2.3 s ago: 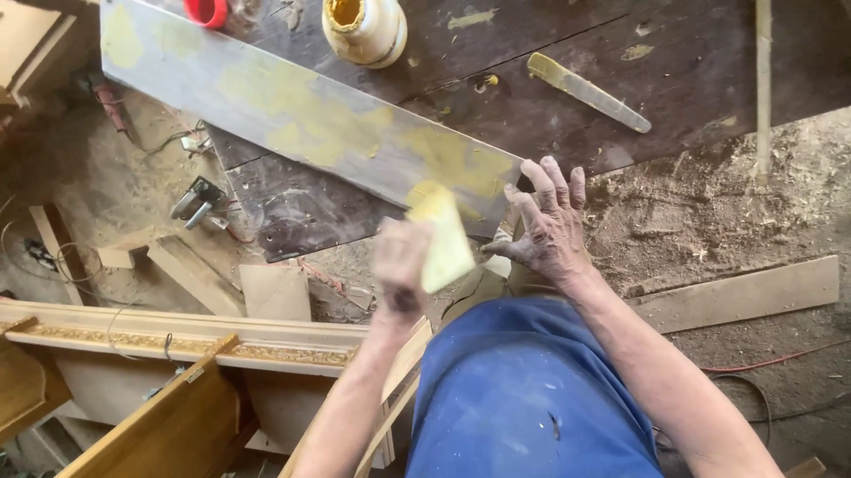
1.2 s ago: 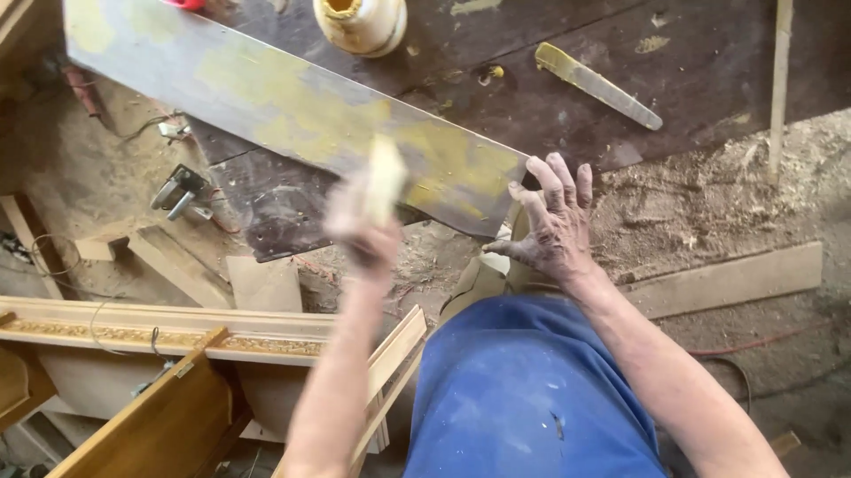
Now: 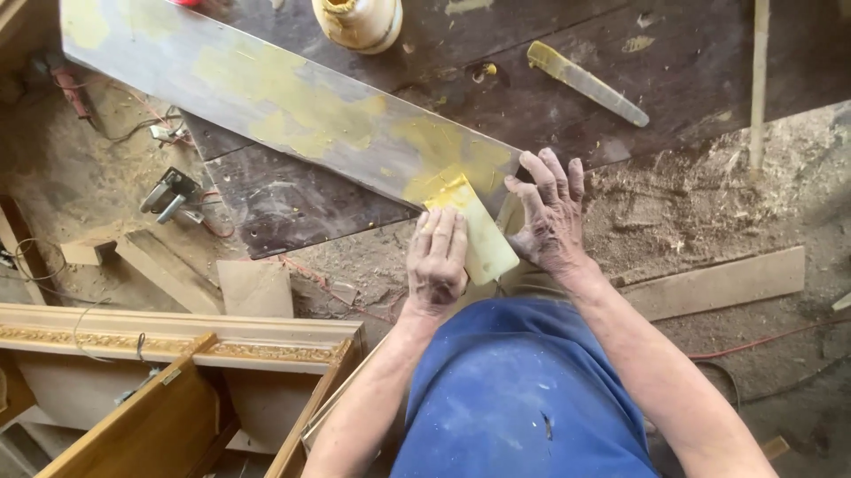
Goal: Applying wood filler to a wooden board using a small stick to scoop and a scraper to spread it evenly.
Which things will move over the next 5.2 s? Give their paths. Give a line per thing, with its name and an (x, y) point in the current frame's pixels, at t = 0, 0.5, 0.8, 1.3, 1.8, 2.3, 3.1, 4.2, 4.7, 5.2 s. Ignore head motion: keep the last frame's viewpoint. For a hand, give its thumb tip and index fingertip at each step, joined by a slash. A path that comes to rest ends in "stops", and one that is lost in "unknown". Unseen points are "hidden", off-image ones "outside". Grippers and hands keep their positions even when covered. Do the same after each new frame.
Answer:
pale yellow rectangular scraper: (473, 231) (397, 197) (346, 189) (352, 170) (413, 172) (441, 194) (512, 258) (459, 251) (472, 232) (456, 258)
left hand: (455, 239)/(464, 218) (404, 213)/(402, 212) (359, 203)/(345, 216) (367, 196)/(366, 201) (404, 202)/(410, 209) (445, 215)/(448, 218) (488, 257)/(495, 235) (450, 232)/(462, 220) (458, 216)/(469, 206) (450, 239)/(460, 228)
right hand: (489, 222)/(510, 183) (479, 242)/(507, 179) (480, 242)/(508, 180) (481, 238)/(509, 180) (479, 239)/(508, 180) (478, 240)/(510, 179) (508, 209)/(512, 181) (483, 233)/(514, 175) (490, 236)/(514, 171) (486, 226)/(514, 174)

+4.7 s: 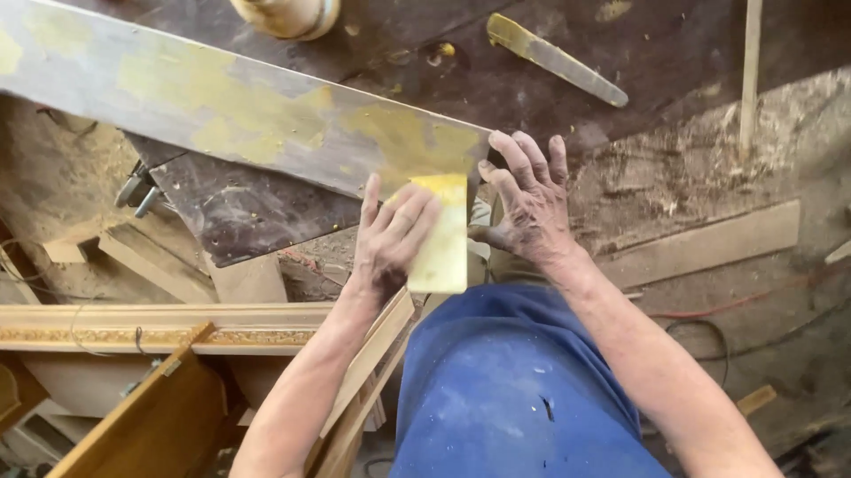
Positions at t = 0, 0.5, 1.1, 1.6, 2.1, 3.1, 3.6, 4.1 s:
pale yellow rectangular scraper: (440, 234) (424, 262) (435, 241) (431, 257) (443, 214) (374, 190) (381, 188) (418, 262)
left hand: (424, 218)/(436, 206) (418, 242)/(427, 229) (421, 237)/(436, 222) (418, 238)/(429, 228) (419, 201)/(427, 191) (391, 220)/(393, 221) (405, 213)/(397, 203) (397, 251)/(413, 237)
right hand: (464, 230)/(484, 163) (459, 222)/(484, 166) (471, 221)/(485, 162) (469, 215)/(486, 162) (479, 210)/(487, 160) (465, 224)/(487, 161) (459, 225)/(487, 159) (472, 225)/(489, 162)

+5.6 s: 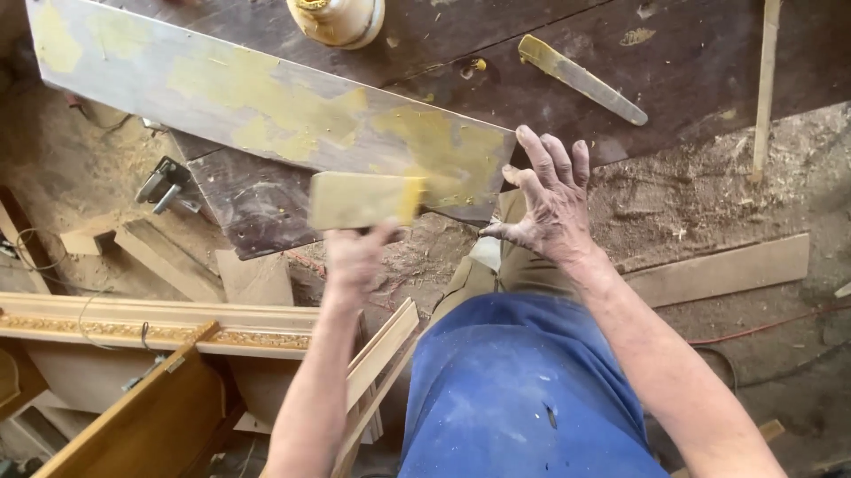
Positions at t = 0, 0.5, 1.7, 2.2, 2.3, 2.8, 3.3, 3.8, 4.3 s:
long wooden board with filler patches: (271, 108) (262, 108) (299, 111) (317, 112) (322, 112) (318, 112) (279, 114) (269, 114) (259, 118)
pale yellow rectangular scraper: (367, 200) (416, 196) (393, 165) (59, 54) (137, 84) outside (239, 88) (405, 122) (438, 133)
left hand: (408, 218)/(396, 201) (437, 216)/(424, 200) (383, 182)/(382, 170) (104, 79)/(91, 56) (160, 91)/(165, 60) (13, 56)/(20, 52) (258, 110)/(249, 94) (428, 151)/(419, 144) (478, 161)/(461, 191)
right hand: (478, 231)/(507, 170) (476, 231)/(506, 169) (497, 234)/(518, 167) (481, 229)/(523, 144) (481, 227)/(526, 139) (478, 218)/(525, 126) (458, 231)/(512, 128) (484, 214)/(530, 131) (507, 188)/(555, 100)

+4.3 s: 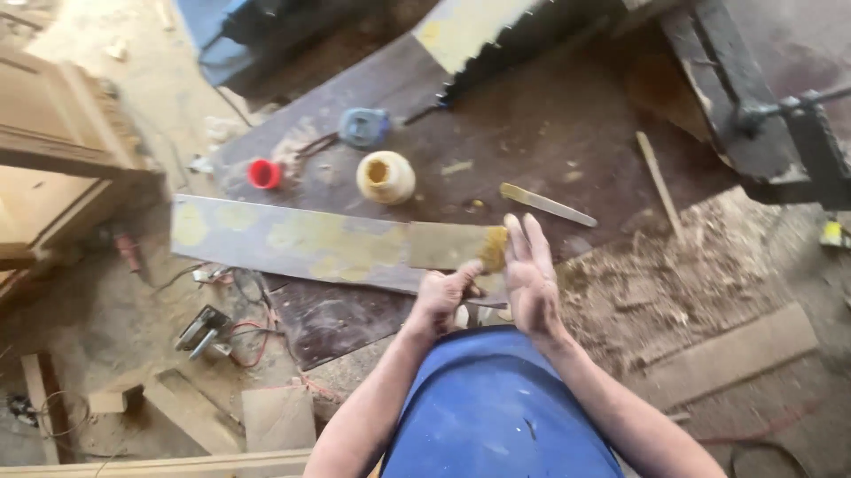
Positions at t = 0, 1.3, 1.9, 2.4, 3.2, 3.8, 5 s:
long wooden board with filler patches: (339, 248) (343, 253) (343, 253) (343, 253) (343, 253) (351, 265) (350, 262)
pale yellow rectangular scraper: (455, 247) (351, 224) (357, 227) (321, 182) (288, 214) (166, 266) (219, 244)
left hand: (485, 262)/(476, 285) (332, 212)/(343, 196) (336, 216)/(349, 202) (336, 190)/(342, 190) (297, 225)/(297, 229) (184, 263)/(173, 273) (228, 253)/(226, 250)
right hand: (508, 274)/(526, 217) (375, 209)/(388, 154) (377, 207)/(388, 153) (376, 210)/(387, 152) (375, 213)/(392, 152) (505, 286)/(531, 270) (462, 198)/(461, 164)

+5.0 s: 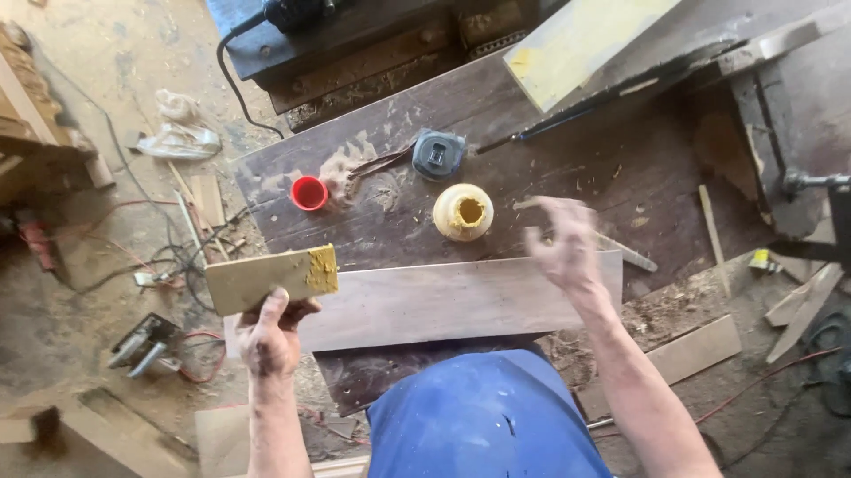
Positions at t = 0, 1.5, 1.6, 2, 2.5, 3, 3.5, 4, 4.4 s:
long wooden board with filler patches: (425, 303) (415, 304) (420, 306) (462, 311) (476, 305) (476, 305) (459, 314) (464, 306) (457, 308)
pale yellow rectangular scraper: (271, 280) (393, 301) (435, 300) (517, 226) (578, 218) (571, 213) (337, 402) (225, 361) (322, 318)
small flat stick with yellow tip: (617, 248) (623, 247) (638, 255) (660, 268) (677, 259) (684, 254) (559, 296) (531, 311) (540, 310)
left hand: (281, 290)/(281, 287) (396, 313)/(400, 308) (428, 312)/(430, 305) (527, 238)/(524, 244) (591, 225)/(571, 234) (578, 225)/(570, 227) (350, 404)/(356, 402) (247, 367)/(240, 355) (315, 322)/(304, 314)
right hand: (536, 235)/(540, 200) (628, 263)/(626, 259) (630, 268)/(626, 264) (646, 288)/(639, 288) (670, 284)/(662, 277) (679, 285)/(672, 282) (563, 313)/(578, 296) (535, 348)/(544, 305) (541, 351)/(549, 304)

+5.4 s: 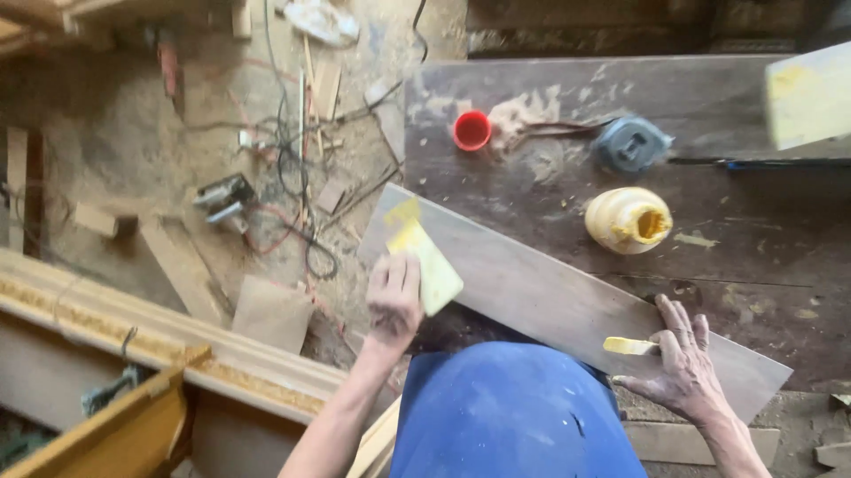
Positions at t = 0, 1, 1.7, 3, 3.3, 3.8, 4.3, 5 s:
pale yellow rectangular scraper: (427, 266) (458, 277) (432, 266) (434, 270) (432, 268) (429, 264) (426, 262) (418, 255)
small flat stick with yellow tip: (637, 348) (719, 296) (675, 218) (663, 222) (691, 210) (700, 218) (747, 231) (682, 227)
left hand: (412, 271)/(408, 250) (449, 282)/(458, 271) (434, 265)/(439, 257) (439, 269)/(441, 266) (439, 268)/(439, 266) (436, 264)/(432, 263) (435, 270)/(430, 267) (429, 273)/(422, 267)
right hand: (619, 382)/(656, 348) (712, 315)/(709, 318) (710, 244)/(706, 224) (670, 226)/(665, 227) (676, 203)/(681, 205) (696, 208)/(696, 216) (787, 216)/(779, 228) (724, 237)/(713, 239)

